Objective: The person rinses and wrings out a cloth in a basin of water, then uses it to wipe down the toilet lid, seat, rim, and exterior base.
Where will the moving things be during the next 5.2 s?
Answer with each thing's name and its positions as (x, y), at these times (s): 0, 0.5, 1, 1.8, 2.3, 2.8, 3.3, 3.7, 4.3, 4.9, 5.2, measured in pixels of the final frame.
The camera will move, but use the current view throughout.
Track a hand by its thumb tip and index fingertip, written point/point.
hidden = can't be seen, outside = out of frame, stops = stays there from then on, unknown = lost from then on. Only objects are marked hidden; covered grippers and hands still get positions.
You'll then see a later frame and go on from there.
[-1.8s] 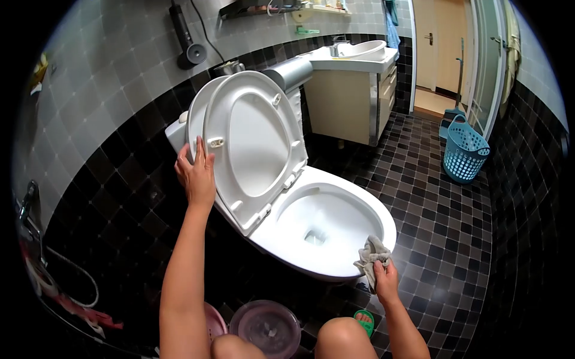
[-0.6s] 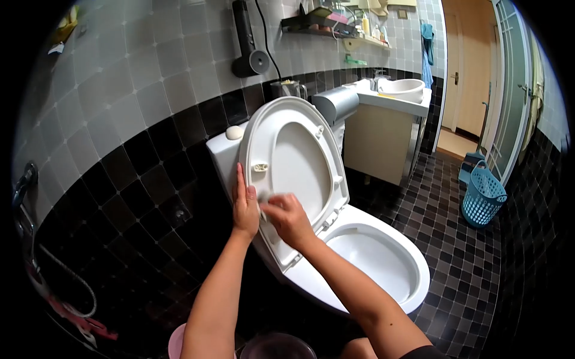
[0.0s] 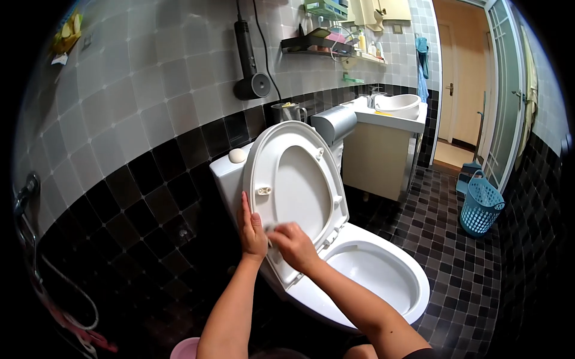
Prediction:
grey cleaning cloth: (270, 233) (272, 176) (284, 139) (315, 148) (313, 144) (331, 155) (322, 143) (303, 136) (276, 181) (286, 243) (277, 218)
right hand: (280, 233)/(273, 227) (281, 182)/(281, 167) (283, 146)/(283, 138) (324, 148)/(322, 140) (321, 147)/(318, 142) (336, 154)/(339, 147) (322, 150)/(320, 146) (308, 141)/(309, 131) (281, 199)/(275, 188) (290, 252)/(284, 245) (280, 225)/(278, 218)

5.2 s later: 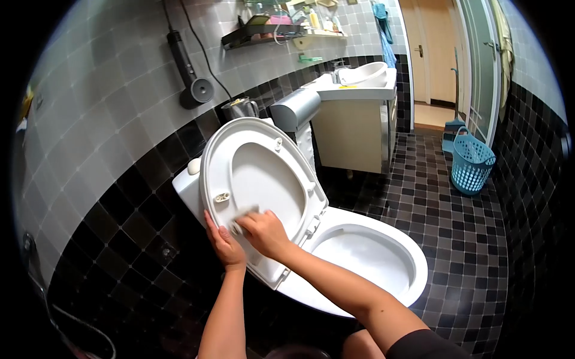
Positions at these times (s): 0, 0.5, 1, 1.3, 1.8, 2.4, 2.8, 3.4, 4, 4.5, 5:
grey cleaning cloth: (241, 223) (260, 246) (283, 148) (303, 177) (305, 177) (314, 203) (316, 198) (305, 233) (294, 252) (274, 257) (269, 261)
right hand: (246, 228)/(242, 223) (266, 244)/(262, 240) (288, 156)/(286, 142) (306, 179)/(300, 168) (307, 182)/(301, 174) (300, 214)/(310, 199) (311, 212)/(309, 194) (301, 247)/(300, 240) (288, 269)/(284, 258) (272, 276)/(268, 260) (277, 273)/(268, 262)

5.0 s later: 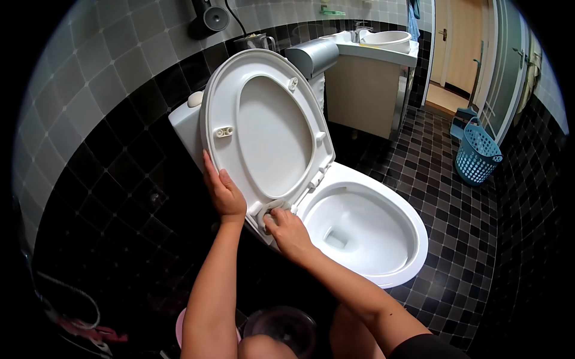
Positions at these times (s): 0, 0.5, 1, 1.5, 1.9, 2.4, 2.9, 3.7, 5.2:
grey cleaning cloth: (269, 213) (257, 201) (258, 202) (274, 247) (293, 260) (386, 280) (342, 285) (420, 252) (327, 171)
left hand: (222, 168)/(204, 150) (223, 167)/(204, 150) (224, 168)/(204, 150) (246, 244)/(239, 229) (269, 301)/(268, 285) (303, 324)/(304, 309) (304, 319)/(303, 305) (318, 295)/(315, 281) (322, 248)/(319, 253)
right hand: (276, 227)/(267, 214) (265, 213)/(255, 207) (265, 213)/(258, 206) (280, 252)/(283, 241) (298, 270)/(297, 252) (389, 289)/(389, 271) (349, 297)/(349, 278) (408, 263)/(420, 244) (327, 184)/(326, 174)

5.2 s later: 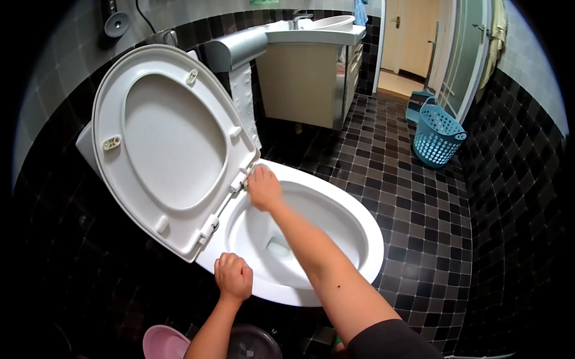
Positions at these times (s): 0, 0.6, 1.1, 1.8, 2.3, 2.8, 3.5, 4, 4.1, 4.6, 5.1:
grey cleaning cloth: (252, 171) (298, 173) (251, 173) (233, 187) (225, 216) (222, 226) (205, 258) (208, 254) (207, 242) stops
left hand: (245, 262)/(243, 268) (247, 263)/(244, 268) (246, 264)/(242, 269) (246, 264)/(242, 269) (245, 264)/(241, 269) (244, 265)/(241, 269) (208, 326)/(208, 321) (204, 330)/(204, 326) (206, 332)/(207, 328) (212, 336)/(214, 333) (219, 337)/(220, 334)
right hand: (252, 185)/(252, 174) (296, 176)/(301, 171) (246, 187)/(248, 181) (237, 194)/(231, 189) (233, 217)/(226, 211) (226, 235)/(223, 233) (211, 274)/(203, 268) (216, 262)/(212, 257) (214, 255)/(210, 250) stops

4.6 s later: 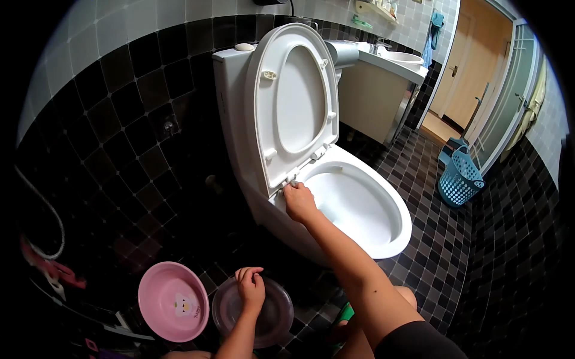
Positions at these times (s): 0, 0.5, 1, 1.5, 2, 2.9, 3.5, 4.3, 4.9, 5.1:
grey cleaning cloth: (290, 185) (291, 184) (310, 224) (381, 239) (401, 232) (376, 262) (365, 256) (388, 250) (390, 236) (408, 221)
left hand: (257, 272)/(260, 269) (264, 274)/(267, 271) (263, 272)/(267, 268) (311, 260)/(316, 257) (371, 234)/(368, 235) (370, 235)/(361, 241) (372, 236)/(362, 242) stops
right hand: (289, 195)/(288, 192) (288, 198)/(287, 193) (311, 238)/(307, 227) (376, 248)/(382, 238) (396, 245)/(402, 233) (370, 259)/(377, 256) (370, 259)/(360, 255) (390, 256)/(385, 249) (393, 242)/(388, 237) (412, 229)/(406, 222)

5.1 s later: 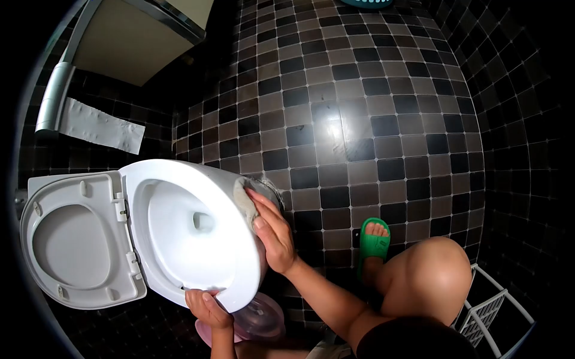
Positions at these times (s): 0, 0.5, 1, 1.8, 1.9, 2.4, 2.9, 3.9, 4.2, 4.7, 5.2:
grey cleaning cloth: (246, 198) (274, 192) (212, 173) (279, 201) (282, 218) (283, 215) (261, 159) (281, 198) (265, 169) (285, 217) (285, 208)
right hand: (261, 216)/(251, 192) (275, 192)/(271, 190) (227, 186)/(217, 169) (278, 210)/(278, 202) (284, 219)/(277, 214) (281, 218)/(280, 213) (259, 154)/(262, 154) (286, 200)/(284, 197) (267, 179)/(263, 174) (288, 220)/(288, 217) (284, 212)/(283, 206)

